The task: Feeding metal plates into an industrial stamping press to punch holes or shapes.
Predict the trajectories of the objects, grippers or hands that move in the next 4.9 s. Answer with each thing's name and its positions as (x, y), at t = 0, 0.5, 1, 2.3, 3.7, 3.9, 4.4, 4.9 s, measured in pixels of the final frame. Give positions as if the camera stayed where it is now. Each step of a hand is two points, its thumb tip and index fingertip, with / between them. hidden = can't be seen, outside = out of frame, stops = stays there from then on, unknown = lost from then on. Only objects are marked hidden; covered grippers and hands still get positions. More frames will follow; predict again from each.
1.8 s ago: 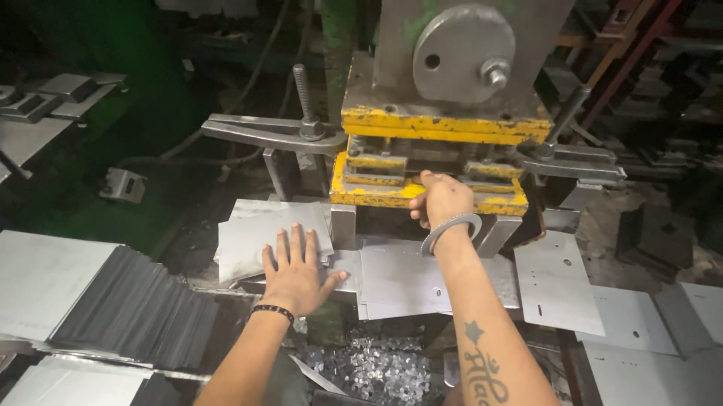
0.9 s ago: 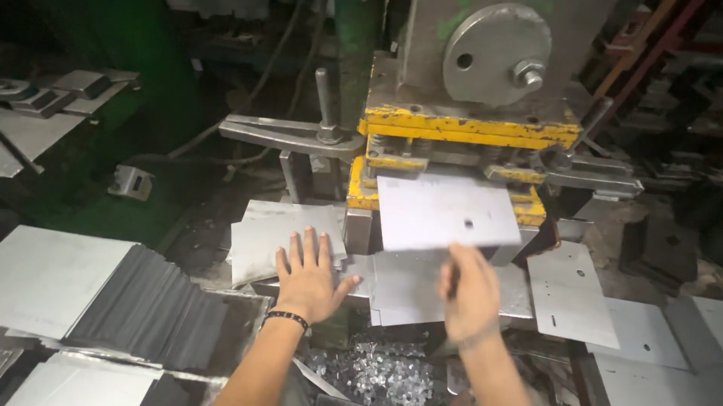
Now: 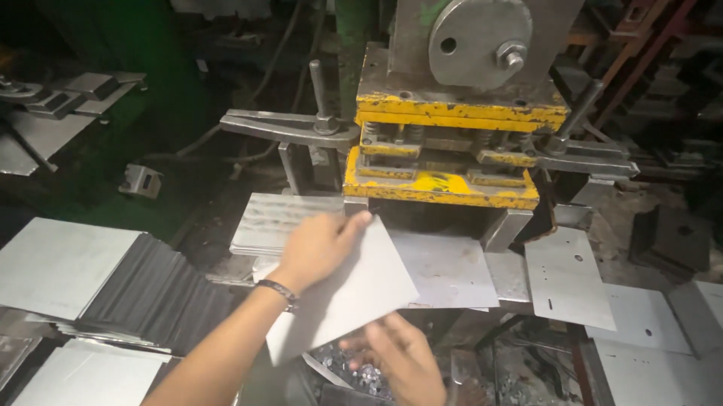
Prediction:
metal plate: (337, 288) (445, 211) (436, 176) (441, 172) (416, 273) stops
streaked metal plate: (282, 223) (282, 223) (282, 223) (282, 223) (285, 229) (285, 229) (357, 306) (446, 213)
left hand: (358, 213)/(342, 239) (333, 266)/(300, 226) (337, 267)/(298, 226) (336, 267)/(297, 227) (298, 270)/(294, 226) (293, 259)/(289, 233) (356, 229)/(340, 252) (333, 265)/(299, 224)
right hand: (371, 320)/(360, 315) (466, 239)/(464, 238) (437, 183)/(431, 187) (441, 167)/(432, 175) (439, 354)/(430, 374) (435, 364)/(427, 381) (381, 330)/(366, 315) (460, 258)/(456, 261)

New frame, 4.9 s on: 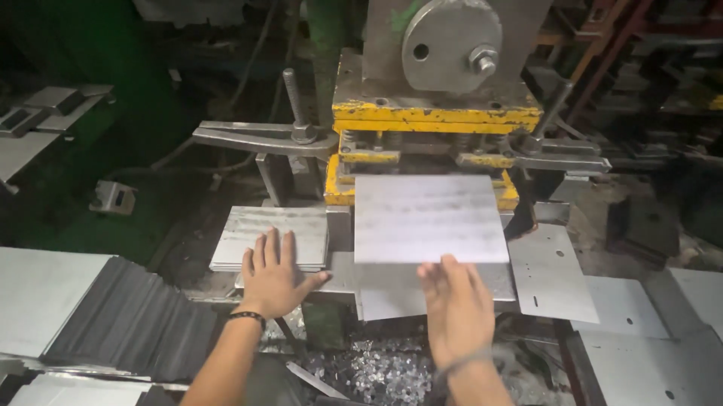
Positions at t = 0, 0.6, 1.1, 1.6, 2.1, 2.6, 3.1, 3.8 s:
streaked metal plate: (429, 219) (419, 178) stops
right hand: (447, 260)/(443, 263) (412, 173)/(409, 173) (413, 169)/(407, 177) (406, 183)/(402, 191) (411, 172)/(406, 178) stops

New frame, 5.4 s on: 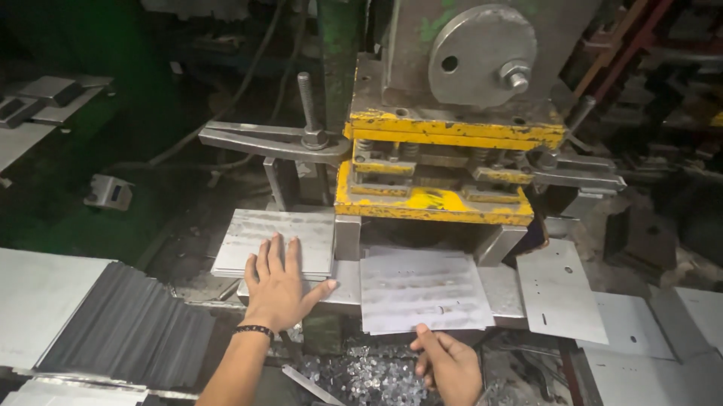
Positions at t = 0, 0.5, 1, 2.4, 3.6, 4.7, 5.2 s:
metal plate: (275, 241) (271, 245) (286, 258) (429, 191) (439, 189) (429, 320) (429, 320)
metal plate: hidden hidden hidden (273, 243) (273, 243) (270, 243) (335, 325)
left hand: (333, 285)/(290, 238) (315, 288)/(306, 248) (273, 209)/(264, 207) (338, 296)/(299, 236) (335, 289)/(299, 241) (297, 285)/(293, 254) (341, 252)/(343, 266)

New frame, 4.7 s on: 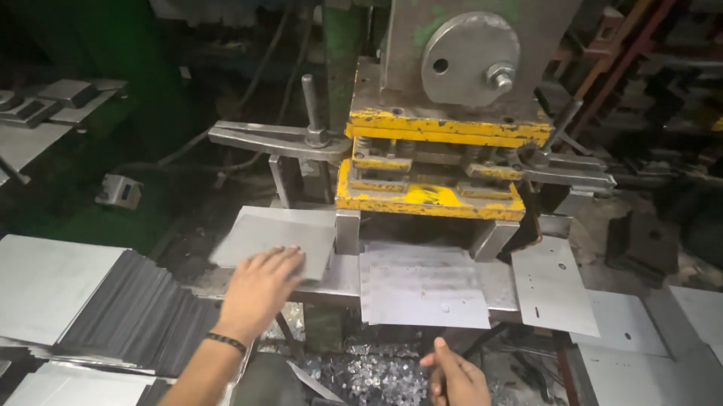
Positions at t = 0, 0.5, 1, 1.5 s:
metal plate: (275, 241) (335, 318) (446, 229) (427, 195)
left hand: (300, 281)/(296, 251) (341, 248)/(344, 263) (317, 285)/(281, 241) (321, 285)/(282, 242)
right hand: (441, 343)/(428, 367) (371, 337)/(352, 326) (455, 256)/(451, 253) (437, 199)/(432, 203)

